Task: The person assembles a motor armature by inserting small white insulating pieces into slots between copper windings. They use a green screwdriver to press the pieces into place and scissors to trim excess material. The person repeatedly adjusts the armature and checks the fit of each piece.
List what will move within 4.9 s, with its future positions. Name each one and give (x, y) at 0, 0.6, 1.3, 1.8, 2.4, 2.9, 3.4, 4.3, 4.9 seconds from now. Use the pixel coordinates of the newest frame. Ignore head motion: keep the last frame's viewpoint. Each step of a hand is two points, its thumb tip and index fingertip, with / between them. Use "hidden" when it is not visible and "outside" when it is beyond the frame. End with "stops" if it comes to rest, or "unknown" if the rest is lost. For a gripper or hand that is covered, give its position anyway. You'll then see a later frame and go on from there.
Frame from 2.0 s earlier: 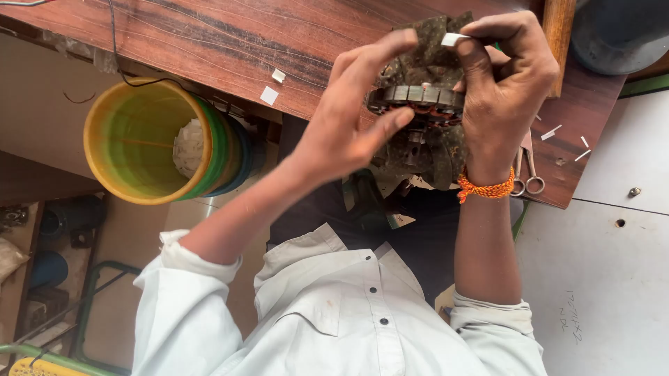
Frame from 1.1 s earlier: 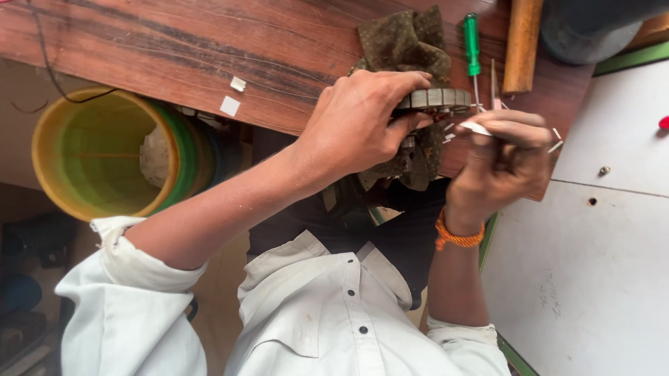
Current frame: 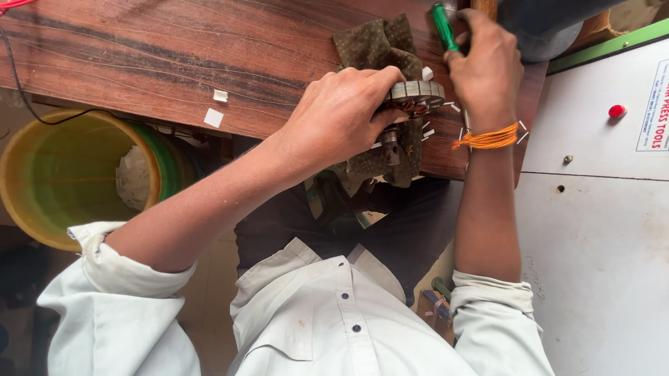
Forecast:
motor armature with copper windings: (412, 97) (427, 88) (436, 91) (433, 88) (415, 99) (421, 87) (440, 97) (450, 112) (446, 116)
green-handled screwdriver: (446, 38) (465, 122) (457, 93) (482, 121) (487, 80) (582, 98) (503, 77) (503, 100) (529, 140)
left hand: (402, 115)/(390, 91) (421, 109)/(404, 85) (427, 111)/(412, 86) (420, 108)/(406, 86) (403, 116)/(390, 82) (408, 102)/(401, 58) (407, 100)/(421, 76) (417, 108)/(436, 90) (409, 112)/(432, 91)
right hand: (444, 49)/(459, 5) (482, 98)/(509, 79) (471, 80)/(494, 57) (485, 120)/(499, 98) (480, 87)/(493, 66) (579, 105)/(610, 62) (493, 78)/(532, 52) (495, 112)/(524, 83) (527, 154)/(536, 126)

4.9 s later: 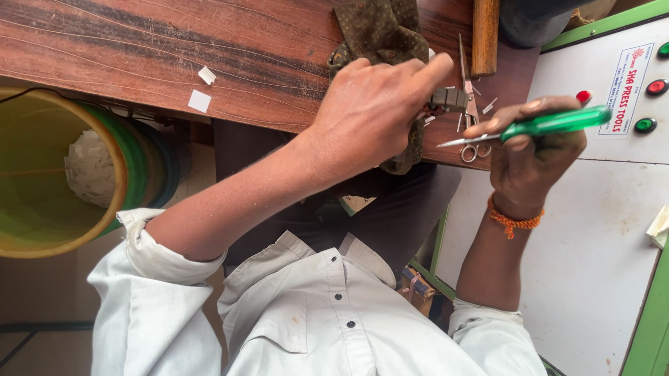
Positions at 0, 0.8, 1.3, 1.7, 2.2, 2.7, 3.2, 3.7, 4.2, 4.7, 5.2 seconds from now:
motor armature with copper windings: (443, 100) (434, 94) (424, 87) (356, 88) (370, 88) (387, 92) (400, 92) (413, 81) (422, 80) (435, 85) (447, 84)
green-handled screwdriver: (535, 127) (517, 108) (572, 80) (540, 50) (506, 16) stops
small white insulating piece: (431, 53) (431, 53) (431, 53) (431, 53) (450, 75) (468, 96) (417, 104) (426, 94) (429, 94) (432, 99) (436, 100)
left hand: (404, 96)/(431, 74) (409, 96)/(421, 63) (406, 96)/(422, 51) (344, 103)/(361, 62) (359, 107)/(375, 45) (368, 102)/(394, 59) (388, 106)/(393, 73) (399, 101)/(381, 86) (404, 100)/(387, 88) (400, 106)/(397, 91) (410, 106)/(409, 88)
right hand: (521, 139)/(528, 111) (484, 113)/(502, 89) (533, 80)/(541, 57) unknown

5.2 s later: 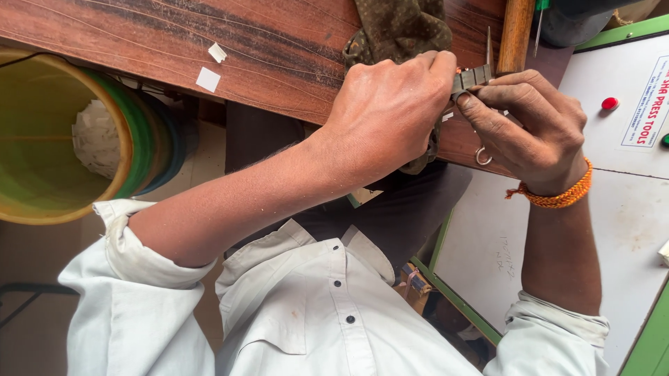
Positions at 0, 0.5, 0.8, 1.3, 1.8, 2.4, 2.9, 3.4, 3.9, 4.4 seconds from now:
motor armature with copper windings: (468, 80) (479, 75) (482, 64) (482, 75) (481, 69) (479, 67) (471, 68) (470, 68) (485, 75) (514, 71)
small white insulating piece: (456, 97) hidden hidden hidden hidden (461, 89) (475, 83) (473, 82) (473, 90) (472, 90)
left hand: (427, 101)/(427, 82) (440, 103)/(436, 81) (442, 97)/(439, 69) (437, 93)/(436, 74) (437, 89)/(434, 70) (435, 89)/(435, 67) (426, 89)/(426, 69) (426, 90)/(424, 69) (437, 92)/(443, 72) (476, 115)/(468, 79)
right hand: (459, 108)/(464, 99) (464, 92)/(470, 89) (464, 90)/(471, 83) (467, 96)/(465, 89) (479, 92)/(479, 88) (467, 89)/(475, 83) (487, 82)/(496, 84) (481, 80)/(491, 78) (479, 88)/(485, 89) (501, 92)/(506, 92)

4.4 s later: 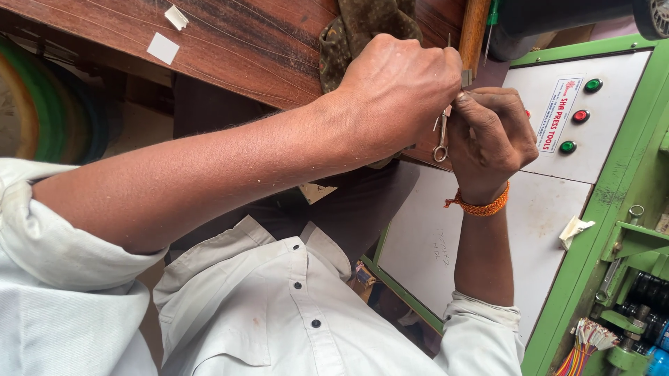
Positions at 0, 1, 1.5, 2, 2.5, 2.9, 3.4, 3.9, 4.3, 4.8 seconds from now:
motor armature with copper windings: (465, 78) (422, 78) (420, 87) (429, 95) (439, 100) (442, 96) (445, 87) (432, 107) (406, 93) (389, 101)
small white insulating piece: (434, 90) (433, 90) (414, 100) (413, 110) hidden hidden hidden (423, 115) (404, 104) (388, 111)
left hand: (430, 116)/(426, 81) (411, 93)/(389, 84) (381, 106)/(381, 86) (382, 117)/(385, 94) (387, 119)/(397, 101) (400, 123)/(400, 96) (397, 110)/(400, 84) (396, 103)/(397, 88) (392, 114)/(409, 58) (380, 121)/(380, 83)
right hand: (452, 97)/(459, 96) (438, 84)/(451, 85) (417, 99)/(432, 103) (411, 113)/(423, 114) (422, 124)/(431, 124) (422, 111)/(427, 113) (434, 103)/(438, 100) (422, 116)/(463, 103) (403, 109)/(428, 58) (394, 120)/(397, 85)

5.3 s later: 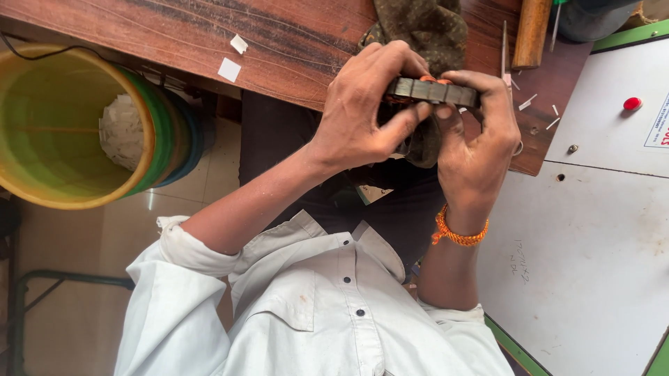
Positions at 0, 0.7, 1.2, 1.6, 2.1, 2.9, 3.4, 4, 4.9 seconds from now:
motor armature with copper windings: (432, 93) (450, 75) (440, 81) (435, 108) (422, 130) (421, 118) (429, 83) (432, 75) (438, 122)
green-handled screwdriver: (557, 10) (557, 10) (557, 10) (557, 10) (557, 10) (551, 5) (504, 50) (450, 102) (446, 174)
left hand: (423, 108)/(417, 80) (436, 96)/(435, 60) (426, 97)/(431, 59) (414, 127)/(422, 90) (420, 151)/(409, 119) (410, 135)/(400, 101) (416, 103)/(405, 63) (413, 90)/(434, 47) (428, 144)/(456, 100)
right hand: (439, 96)/(454, 80) (449, 122)/(466, 79) (448, 110)/(474, 76) (438, 123)/(466, 92) (418, 147)/(448, 131) (560, 3)/outside unknown

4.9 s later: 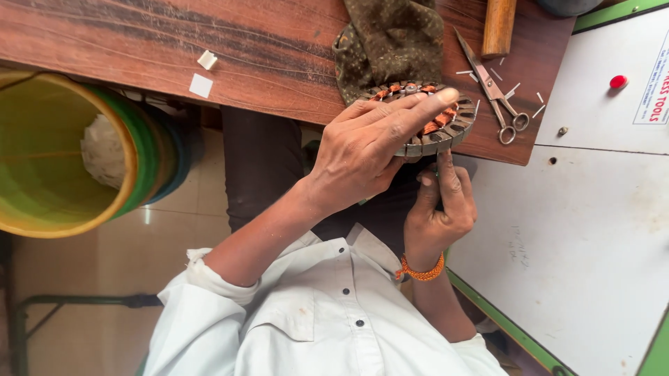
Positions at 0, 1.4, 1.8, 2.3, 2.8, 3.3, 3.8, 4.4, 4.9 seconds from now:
motor armature with copper windings: (423, 119) (400, 101) (402, 96) (401, 95) (398, 99) (396, 97) (394, 98) (392, 97) (402, 97)
green-handled screwdriver: (436, 170) (405, 173) (427, 199) (522, 233) (531, 171) (498, 162) (498, 156) (493, 155) (482, 174)
left hand: (416, 141)/(439, 96) (383, 135)/(411, 93) (389, 136)/(414, 92) (388, 129)/(408, 100) (383, 138)/(406, 105) (386, 134)/(413, 98) (376, 131)/(418, 106) (383, 134)/(414, 97) (392, 131)/(429, 98)
right hand: (429, 167)/(447, 145) (406, 181)/(407, 146) (421, 217)/(458, 174) (511, 235)/(512, 201) (510, 172)/(548, 154) (467, 150)/(503, 143) (475, 150)/(492, 128) (471, 148)/(483, 125) (450, 155)/(472, 142)

